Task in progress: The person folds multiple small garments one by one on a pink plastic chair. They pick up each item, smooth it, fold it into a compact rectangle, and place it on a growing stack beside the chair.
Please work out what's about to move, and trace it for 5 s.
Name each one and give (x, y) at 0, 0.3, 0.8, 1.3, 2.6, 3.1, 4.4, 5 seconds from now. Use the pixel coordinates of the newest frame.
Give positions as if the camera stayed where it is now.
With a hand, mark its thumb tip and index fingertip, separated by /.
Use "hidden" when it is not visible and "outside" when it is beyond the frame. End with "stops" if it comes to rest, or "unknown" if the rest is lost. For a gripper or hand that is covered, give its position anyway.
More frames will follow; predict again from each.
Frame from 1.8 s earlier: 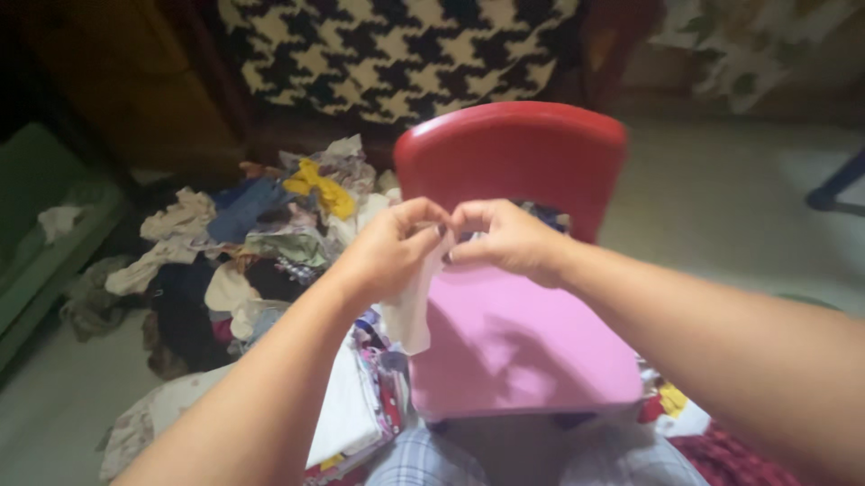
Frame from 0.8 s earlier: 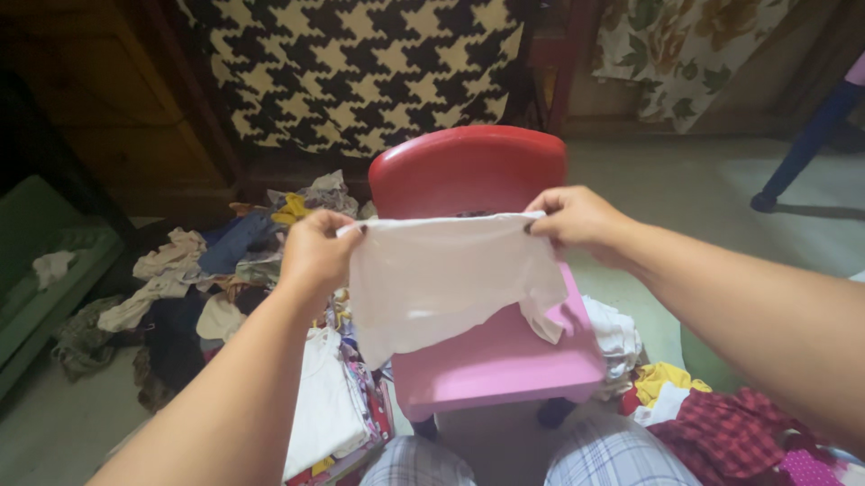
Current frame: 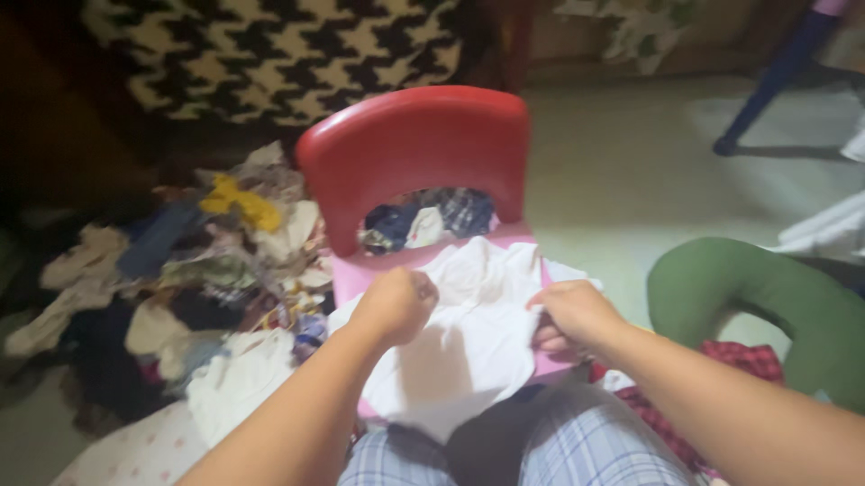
small white sleeveless top: (457, 331) (446, 328) (452, 354) (444, 304) (446, 300) (439, 310) (437, 343) (452, 340)
left hand: (424, 299)/(427, 297) (386, 300)/(380, 290) (406, 293)/(415, 276) (359, 287)/(361, 285) (386, 344)/(379, 340) (376, 352)/(360, 354) (311, 335)/(315, 328) (400, 353)/(400, 339)
right hand: (542, 307)/(532, 310) (521, 314)/(517, 302) (430, 310)/(422, 296) (497, 263)/(483, 243) (558, 307)/(549, 303) (534, 312)/(553, 310) (533, 309)/(522, 303) (540, 322)/(565, 319)

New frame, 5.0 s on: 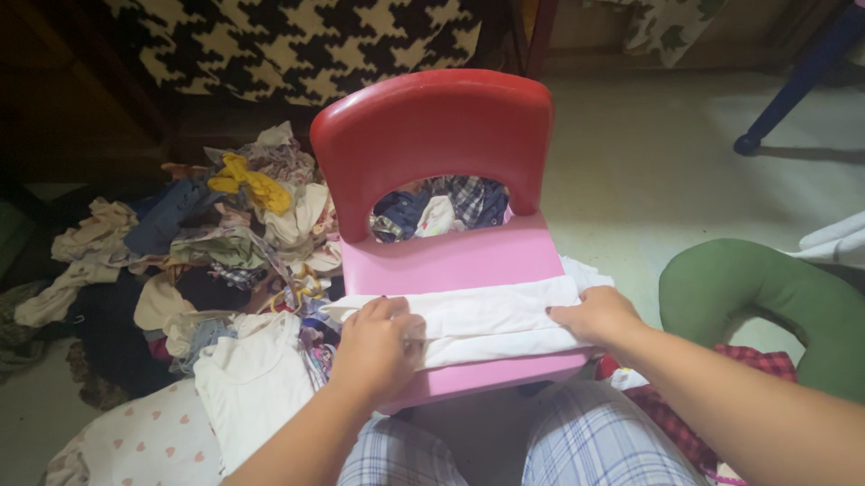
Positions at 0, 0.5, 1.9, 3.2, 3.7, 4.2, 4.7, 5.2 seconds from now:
small white sleeveless top: (466, 324) (456, 315) (258, 381) (267, 390) (263, 381) stops
small black garment: (207, 288) (207, 288) (207, 288) (207, 288) (207, 288) (232, 281) (232, 253) (395, 188)
left hand: (414, 334)/(414, 320) (394, 270)/(419, 285) (257, 377)/(266, 347) (342, 400)/(303, 359) (309, 353)/(282, 336) (256, 305)/(248, 294) (243, 241)/(237, 232) (394, 256)/(329, 224)
right hand: (556, 312)/(580, 310) (490, 248)/(492, 257) (386, 338)/(385, 330) (413, 331)/(427, 334) (398, 308)/(413, 285) (387, 295)/(400, 259) (388, 299)/(402, 263) (400, 154)/(380, 172)

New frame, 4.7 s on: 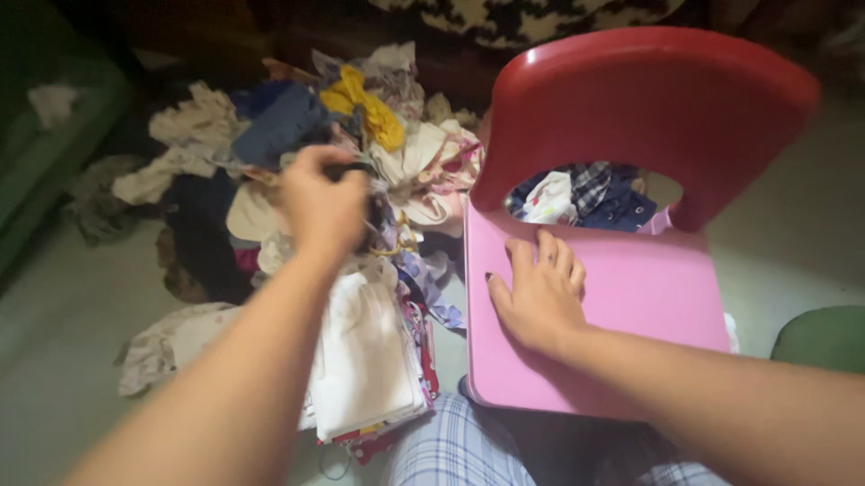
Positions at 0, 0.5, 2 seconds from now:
small black garment: (345, 189) (617, 179) (601, 339)
left hand: (353, 175)/(348, 162) (597, 273)/(526, 208) (486, 334)/(478, 295)
right hand: (491, 284)/(515, 245) (618, 129)/(583, 146) (610, 260)/(603, 251)

